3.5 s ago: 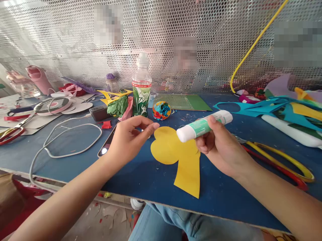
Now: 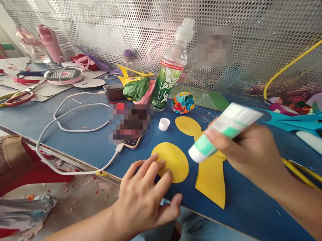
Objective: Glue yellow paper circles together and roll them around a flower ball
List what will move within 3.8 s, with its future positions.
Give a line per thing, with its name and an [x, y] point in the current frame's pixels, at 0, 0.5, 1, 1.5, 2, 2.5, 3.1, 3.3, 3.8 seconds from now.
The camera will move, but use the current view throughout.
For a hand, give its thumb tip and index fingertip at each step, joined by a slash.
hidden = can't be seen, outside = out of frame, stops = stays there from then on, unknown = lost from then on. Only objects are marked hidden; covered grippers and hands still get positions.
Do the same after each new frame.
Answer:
white and green glue stick: [184, 136] [182, 134] [179, 132] [175, 130] [217, 147] [255, 101] [251, 110] [258, 113] [258, 120]
left hand: [177, 192]/[170, 176] [177, 192]/[171, 175] [176, 190]/[171, 175] [173, 189]/[170, 176] [172, 189]/[169, 176] [167, 193]/[172, 172] [204, 127]/[188, 122] [199, 123]/[185, 116] [184, 118]/[183, 106]

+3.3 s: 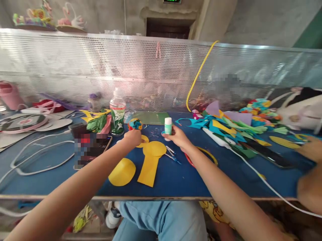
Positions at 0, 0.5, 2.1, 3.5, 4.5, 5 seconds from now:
white and green glue stick: [168, 129] [173, 131] [175, 135] stops
yellow paper circle: [142, 141] [142, 141] [142, 141] [140, 144] [134, 162] [134, 166]
left hand: [147, 141]/[139, 137] [138, 139]/[137, 131] [153, 135]/[152, 109] [135, 140]/[138, 134] [138, 134]/[136, 133] [138, 138]/[135, 137]
right hand: [162, 134]/[165, 128] [167, 139]/[170, 130] [218, 166]/[253, 134] [140, 143]/[141, 133] [132, 155]/[134, 151] [133, 162]/[133, 156]

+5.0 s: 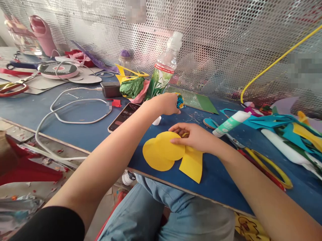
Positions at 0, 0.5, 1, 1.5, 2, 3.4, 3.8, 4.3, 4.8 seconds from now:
white and green glue stick: [231, 124] [231, 124] [231, 124] [231, 124] [231, 124] [231, 124] [231, 124] [228, 124] [199, 126]
yellow paper circle: [158, 155] [159, 155] [159, 159] [158, 159] [158, 159] [154, 159] [152, 159] [133, 156] [132, 156]
yellow paper circle: [170, 145] [170, 147] [170, 148] [173, 140] [171, 149] [168, 154] [166, 155] [149, 154] [148, 156]
left hand: [180, 113]/[174, 111] [171, 170]/[167, 172] [161, 171]/[164, 167] [160, 172]/[162, 171] [160, 171]/[160, 172] [175, 195]/[168, 164] [159, 187]/[163, 163] [148, 182]/[154, 158] [155, 184]/[155, 159]
right hand: [171, 141]/[169, 133] [171, 142]/[164, 134] [171, 144]/[163, 138] [174, 137]/[167, 131] [171, 145]/[163, 140] [167, 164]/[155, 145] [220, 126]/[208, 113] [238, 131]/[218, 118] unknown

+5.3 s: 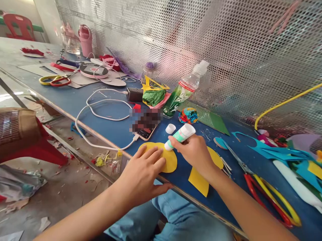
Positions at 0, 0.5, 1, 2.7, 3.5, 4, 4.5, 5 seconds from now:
white and green glue stick: [180, 137] [184, 143] [206, 155] [260, 146] stops
yellow paper circle: [213, 159] [213, 159] [213, 159] [213, 159] [210, 155] [219, 144] [180, 151] [176, 154]
left hand: [174, 187]/[167, 166] [174, 187]/[166, 166] [175, 188]/[165, 166] [168, 179]/[169, 162] [163, 174]/[168, 159] [163, 178]/[168, 158] [165, 172]/[166, 160] [166, 174]/[166, 159]
right hand: [170, 137]/[177, 146] [172, 143]/[183, 152] [196, 148]/[201, 159] unknown

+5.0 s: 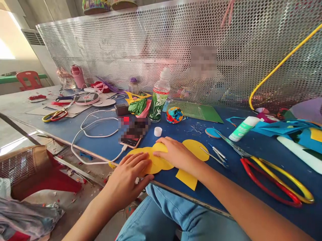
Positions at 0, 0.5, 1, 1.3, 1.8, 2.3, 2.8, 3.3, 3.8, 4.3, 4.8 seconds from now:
white and green glue stick: [243, 129] [243, 129] [243, 129] [243, 129] [243, 129] [241, 126] [203, 116] [156, 135] [162, 142] [157, 135] [162, 147]
yellow paper circle: [138, 159] [138, 159] [137, 163] [134, 161] [133, 163] [132, 162] [123, 170] stops
yellow paper circle: [150, 160] [150, 160] [148, 161] [147, 159] [147, 163] [146, 162] [137, 165] [141, 164] stops
yellow paper circle: [165, 156] [163, 156] [162, 159] [161, 158] [163, 163] [163, 163] [154, 160] [158, 162] stops
left hand: [152, 177]/[153, 162] [164, 187]/[160, 162] [165, 192]/[161, 162] [159, 186]/[158, 164] [166, 185]/[169, 168] [154, 182]/[172, 167] [163, 185]/[159, 162] [165, 184]/[157, 164] [164, 183]/[158, 165] [163, 183]/[156, 169] [163, 183]/[156, 170]
right hand: [155, 152]/[156, 144] [158, 152]/[156, 139] [160, 174]/[154, 155] [186, 160]/[177, 144] [194, 153]/[189, 151] [257, 135]/[236, 122] [191, 121]/[203, 126] [151, 139]/[159, 140] [157, 148]/[165, 148] [153, 138]/[163, 140] [158, 151]/[169, 154]

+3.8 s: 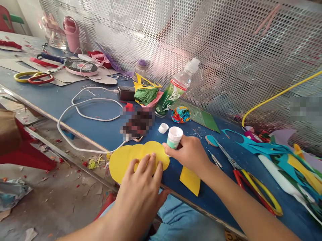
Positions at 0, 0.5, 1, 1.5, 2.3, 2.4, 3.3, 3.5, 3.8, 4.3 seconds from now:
white and green glue stick: [173, 141] [171, 131] [174, 147] [167, 132] [172, 136] [175, 140] [245, 130] [242, 137] [243, 141] [244, 142]
left hand: [169, 185]/[162, 164] [167, 184]/[160, 167] [167, 184]/[160, 168] [166, 183]/[159, 169] [166, 183]/[161, 167] [166, 184]/[161, 168] [152, 176]/[164, 173] [161, 178]/[166, 174] [161, 180]/[165, 172] [162, 183]/[165, 173]
right hand: [164, 145]/[172, 147] [163, 134]/[173, 139] [166, 149]/[177, 155] [159, 136]/[165, 138] [162, 139]/[172, 146] [164, 141]/[174, 148] [230, 135]/[231, 126] [237, 140]/[235, 130] [237, 144]/[229, 139] [240, 151]/[235, 143]

